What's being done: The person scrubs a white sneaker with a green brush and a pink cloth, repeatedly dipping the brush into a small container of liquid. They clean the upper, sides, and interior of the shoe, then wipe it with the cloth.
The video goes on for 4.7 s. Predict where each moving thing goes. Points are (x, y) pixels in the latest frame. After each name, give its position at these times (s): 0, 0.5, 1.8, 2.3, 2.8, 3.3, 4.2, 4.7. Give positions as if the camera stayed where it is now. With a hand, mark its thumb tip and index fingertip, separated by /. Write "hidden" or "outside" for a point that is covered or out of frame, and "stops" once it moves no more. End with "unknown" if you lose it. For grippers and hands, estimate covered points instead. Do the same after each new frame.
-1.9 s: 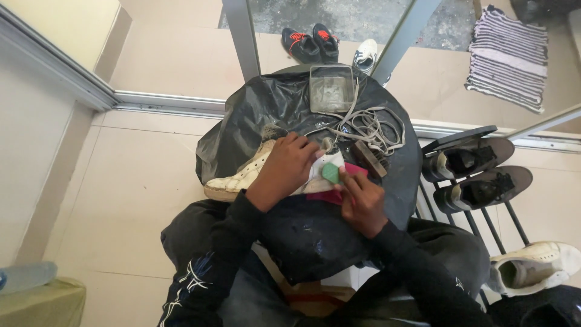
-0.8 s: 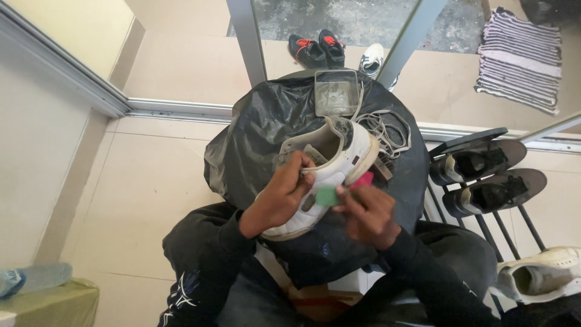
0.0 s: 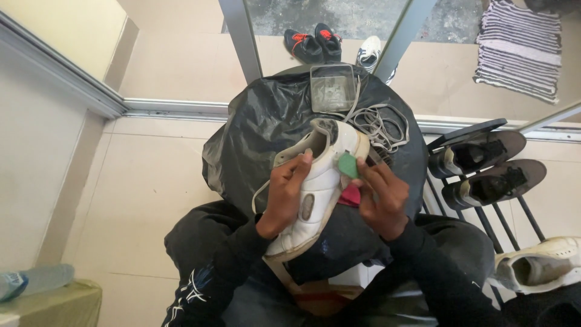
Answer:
white sneaker: (313, 186) (312, 177) (308, 175) (306, 179) (297, 178) (293, 173) (288, 172) (296, 178)
green brush: (351, 168) (319, 210) (310, 224) (323, 193) (388, 131) (392, 135) stops
pink cloth: (350, 194) (350, 194) (350, 194) (350, 194) (350, 194) (350, 194) (329, 189) (303, 168)
left hand: (311, 154)/(327, 169) (300, 149)/(311, 168) (296, 141)/(311, 152) (297, 137)/(314, 145) (284, 135)/(298, 142) (281, 133)/(297, 144) (276, 133)/(291, 145) (288, 136)/(306, 149)
right hand: (356, 176)/(354, 164) (328, 212)/(325, 210) (341, 252)/(319, 221) (338, 211)/(333, 188) (384, 137)/(397, 126) (368, 150)/(367, 141) (367, 174)/(363, 170) (326, 181)/(328, 174)

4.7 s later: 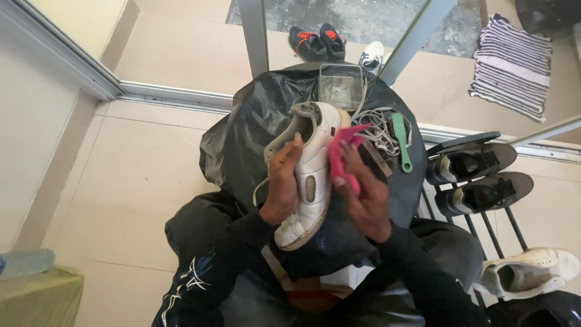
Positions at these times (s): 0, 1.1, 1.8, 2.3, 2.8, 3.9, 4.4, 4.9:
white sneaker: (307, 173) (309, 187) (306, 160) (305, 172) (324, 183) (326, 191) stops
green brush: (401, 140) (401, 140) (401, 140) (401, 140) (401, 140) (401, 140) (403, 134) (401, 106)
pink cloth: (343, 156) (342, 141) (317, 190) (349, 174) (364, 185) stops
left hand: (302, 130)/(318, 144) (310, 147)/(327, 159) (299, 135)/(315, 138) (309, 145)/(309, 133) (338, 163)/(328, 157) (324, 171)/(324, 162) (323, 176)/(328, 168) (329, 198)/(331, 175)
right hand: (335, 177)/(337, 171) (335, 184)/(328, 165) (329, 212)/(325, 208) (352, 165)/(352, 156) (336, 164)/(321, 145) (350, 169)/(345, 160) (398, 155)/(408, 143) (407, 129)/(407, 112)

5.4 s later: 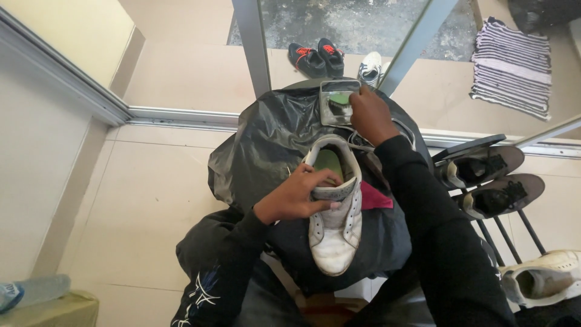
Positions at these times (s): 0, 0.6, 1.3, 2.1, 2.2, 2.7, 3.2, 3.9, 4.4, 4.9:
green brush: (344, 99) (349, 101) (382, 161) (370, 210) (372, 206) (376, 197) (369, 207) (366, 219) (373, 198) (363, 228)
left hand: (340, 208)/(341, 185) (340, 209)/(343, 185) (341, 192)/(350, 177) (356, 181)/(347, 183) stops
right hand: (357, 111)/(355, 106) (365, 117)/(359, 103) (386, 170)/(387, 158) (387, 208)/(375, 208) (385, 203)/(377, 203) (381, 197)/(380, 195) (384, 202)/(375, 206) (387, 220)/(374, 216) (382, 198)/(379, 196) (370, 229)/(366, 222)

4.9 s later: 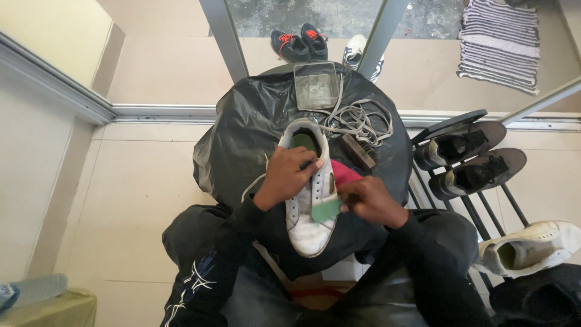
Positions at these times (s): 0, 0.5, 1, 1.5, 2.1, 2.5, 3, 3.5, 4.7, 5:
green brush: (332, 208) (336, 182) (335, 191) (339, 211) (340, 218) (334, 222) (321, 239) (332, 223) (330, 239) (327, 238)
right hand: (343, 209)/(339, 203) (347, 185)/(345, 182) (344, 189)/(342, 187) (345, 211)/(349, 205) (345, 215)/(351, 211) (341, 223)/(344, 216) (329, 241)/(330, 232) (349, 223)/(341, 219) (359, 246)/(341, 234) (331, 242)/(341, 233)

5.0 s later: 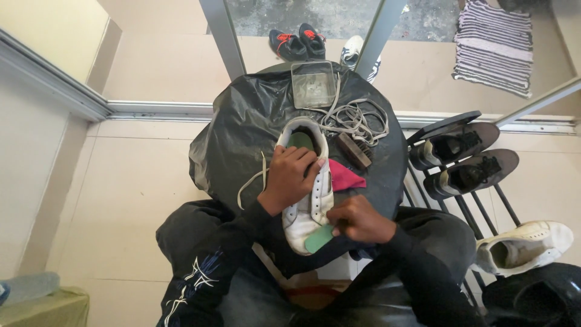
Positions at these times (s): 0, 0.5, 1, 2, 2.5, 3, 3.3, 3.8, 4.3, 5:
white sneaker: (306, 186) (306, 186) (305, 187) (306, 187) (306, 187) (306, 184) (305, 183) (301, 178) (300, 174) (303, 179)
green brush: (324, 235) (338, 203) (330, 202) (334, 198) (334, 182) (344, 183) (354, 114) (322, 81) (323, 71) (342, 167)
left hand: (323, 161)/(314, 164) (322, 160)/(314, 165) (321, 161)/(312, 166) (319, 160)/(313, 167) (319, 158)/(313, 165) (319, 157)/(312, 166) (319, 158)/(313, 164) (317, 155)/(310, 159) (317, 153)/(311, 156) (309, 161)/(310, 159)
right hand: (328, 239)/(337, 230) (352, 206)/(348, 200) (353, 201)/(340, 199) (345, 200)/(342, 192) (343, 181)/(343, 184) (350, 187)/(349, 182) (356, 127)/(362, 115) (328, 89)/(327, 85) (334, 78)/(332, 76) (344, 169)/(347, 157)

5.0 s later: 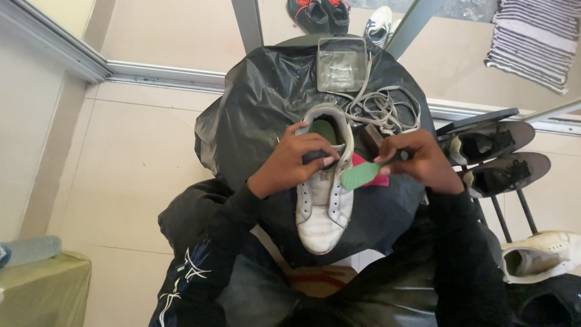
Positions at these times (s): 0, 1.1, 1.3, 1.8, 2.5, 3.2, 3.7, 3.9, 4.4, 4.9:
green brush: (369, 171) (353, 184) (343, 202) (346, 191) (353, 173) (352, 172) (336, 186) (339, 183) (338, 181) (351, 179)
left hand: (333, 160)/(335, 158) (340, 167)/(346, 156) (342, 171)/(349, 163) (337, 170)/(346, 159) (324, 150)/(337, 154) (325, 147)/(336, 150) (331, 155)/(348, 154) (330, 152)/(347, 158) (332, 150)/(347, 157) (340, 165)/(349, 155)
right hand: (372, 173)/(377, 159) (377, 177)/(376, 193) (367, 186)/(370, 207) (377, 210)/(373, 195) (379, 188)/(375, 185) (367, 166)/(376, 178) (378, 218)/(364, 193) (363, 180)/(364, 194) (362, 175)/(360, 192) (371, 170)/(377, 185)

